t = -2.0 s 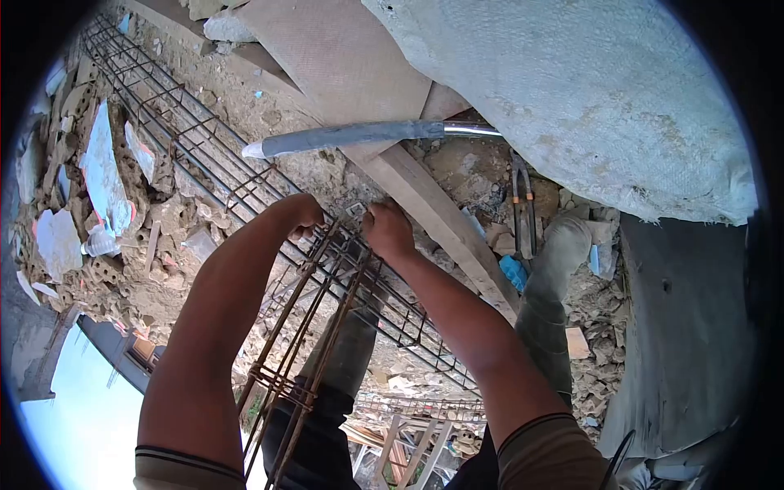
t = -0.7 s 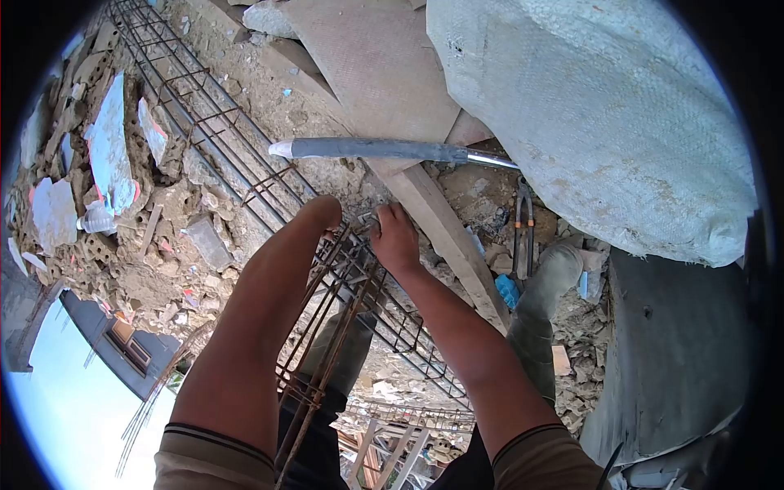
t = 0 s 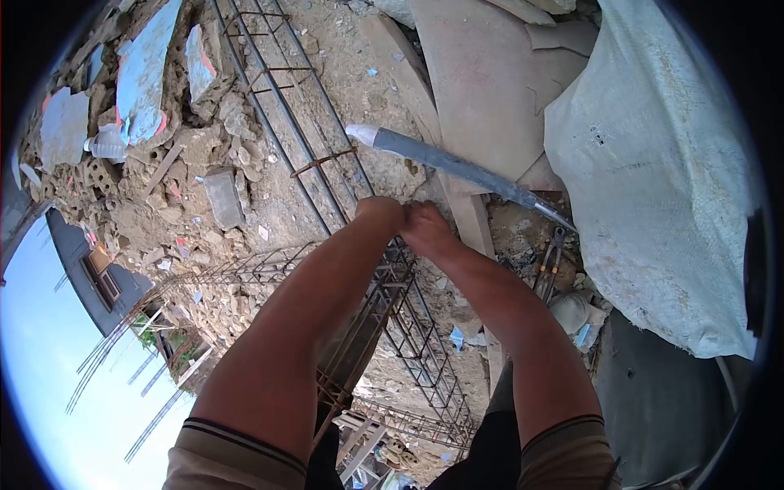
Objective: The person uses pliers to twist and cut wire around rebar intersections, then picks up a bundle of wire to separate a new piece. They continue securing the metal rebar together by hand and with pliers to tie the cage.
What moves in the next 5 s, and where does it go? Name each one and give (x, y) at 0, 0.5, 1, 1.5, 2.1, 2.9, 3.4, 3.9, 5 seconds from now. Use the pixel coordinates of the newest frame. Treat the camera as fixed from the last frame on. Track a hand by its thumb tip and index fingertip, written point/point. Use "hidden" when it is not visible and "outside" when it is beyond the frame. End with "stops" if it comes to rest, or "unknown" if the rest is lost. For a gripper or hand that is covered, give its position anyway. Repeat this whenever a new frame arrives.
left hand: (386, 225)/(385, 226) (391, 228)/(392, 231) (390, 226)/(389, 230) (394, 226)/(393, 230) (394, 229)/(392, 228) (393, 231)/(392, 233) (394, 232)/(390, 233) (397, 237)/(398, 239) (395, 221)/(387, 227)
right hand: (408, 230)/(406, 226) (415, 234)/(410, 221) (408, 225)/(410, 224) (406, 198)/(405, 187) (411, 229)/(418, 231) (407, 227)/(417, 228) (410, 227)/(417, 227) (406, 227)/(409, 227) (397, 218)/(398, 214)

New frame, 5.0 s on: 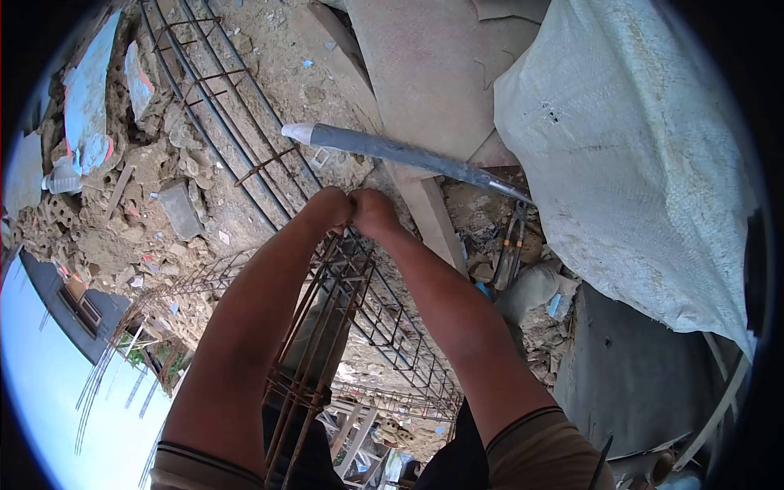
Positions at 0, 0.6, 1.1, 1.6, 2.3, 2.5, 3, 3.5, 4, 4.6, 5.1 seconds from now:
pliers with orange and black handles: (511, 245) (511, 245) (511, 245) (511, 245) (511, 245) (511, 245) (514, 238) (458, 359) (398, 249) stops
thin metal tie wire: hidden (350, 216) (407, 235) (417, 243) (412, 159) (420, 168) (407, 243) (395, 248) (370, 237) stops
left hand: (347, 213)/(340, 220) (358, 198)/(348, 212) (349, 208)/(343, 214) (347, 209)/(342, 217) (357, 207)/(356, 220) (365, 200)/(356, 216) (355, 214)/(358, 209) (373, 235)/(380, 231) (377, 249)/(371, 237) stops
right hand: (349, 210)/(349, 205) (333, 224)/(359, 205) (360, 220)/(361, 211) (366, 227)/(371, 218) (371, 223)/(372, 220) (457, 262)/(464, 249) (497, 254)/(527, 238) (465, 364)/(463, 348) (403, 267)/(399, 231) (402, 268)/(408, 248) (407, 264)/(409, 240)

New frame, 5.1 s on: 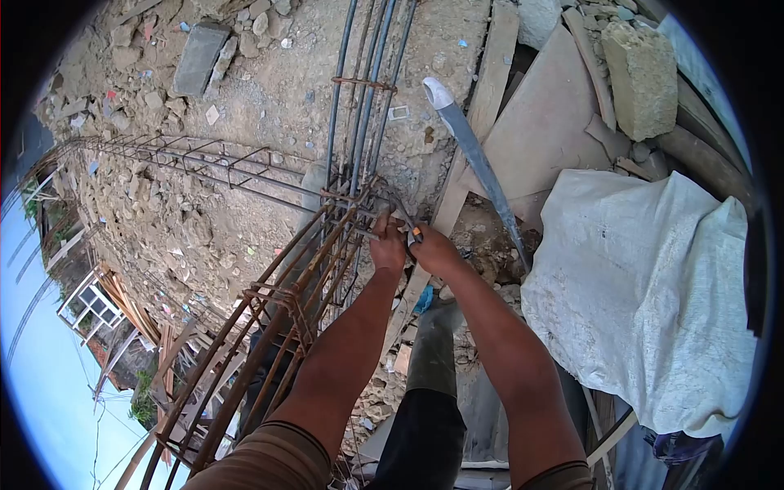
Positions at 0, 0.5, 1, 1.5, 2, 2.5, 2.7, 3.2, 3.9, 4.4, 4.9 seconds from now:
pliers with orange and black handles: (414, 230) (417, 234) (416, 233) (414, 234) (427, 215) (420, 211) (419, 208) (424, 203) (420, 216) stops
thin metal tie wire: (386, 208) (386, 208) (385, 209) (382, 207) (385, 214) (385, 211) (393, 204) (414, 228) (424, 213) (432, 201) (439, 194)
left hand: (390, 221)/(389, 208) (389, 222)/(391, 209) (388, 222)/(390, 208) (382, 226)/(385, 209) (388, 224)/(388, 208) (388, 223)/(390, 208) (394, 215)/(397, 205) (422, 241)/(431, 242) (406, 189)/(421, 200) (405, 191)/(417, 203) (409, 185)/(421, 195)
right hand: (414, 245)/(419, 226) (419, 257)/(420, 240) (414, 256)/(419, 237) (406, 251)/(416, 250) (431, 237)/(440, 211) (432, 234)/(428, 209) (431, 232)/(433, 214) (441, 220)/(444, 208) (426, 249)/(437, 235) (431, 247)/(441, 235) (439, 240)/(448, 222)

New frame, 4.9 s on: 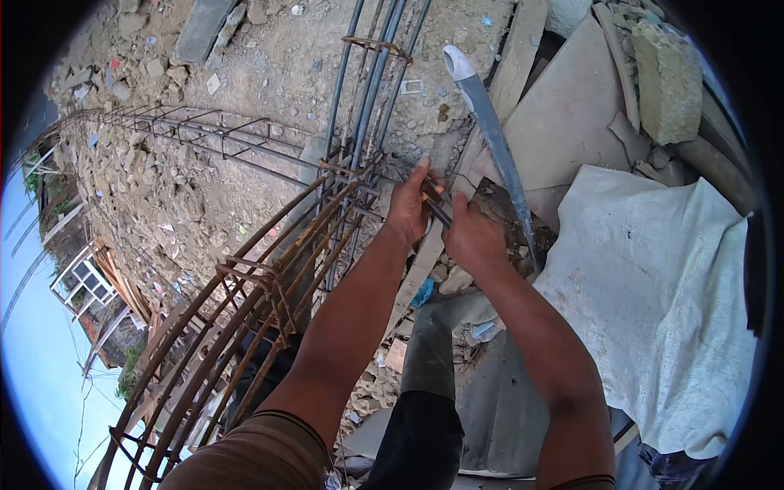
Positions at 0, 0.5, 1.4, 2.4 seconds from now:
pliers with orange and black handles: (432, 196) (437, 188) (419, 209) (428, 198)
thin metal tie wire: (451, 176) (457, 172) (453, 173) (416, 225)
left hand: (419, 163)/(431, 176) (423, 166)/(430, 178) (415, 176)/(426, 190) (411, 230)/(414, 231)
right hand: (448, 227)/(459, 208) (452, 225)/(460, 207) (426, 224)/(420, 227) (443, 236)/(444, 218)

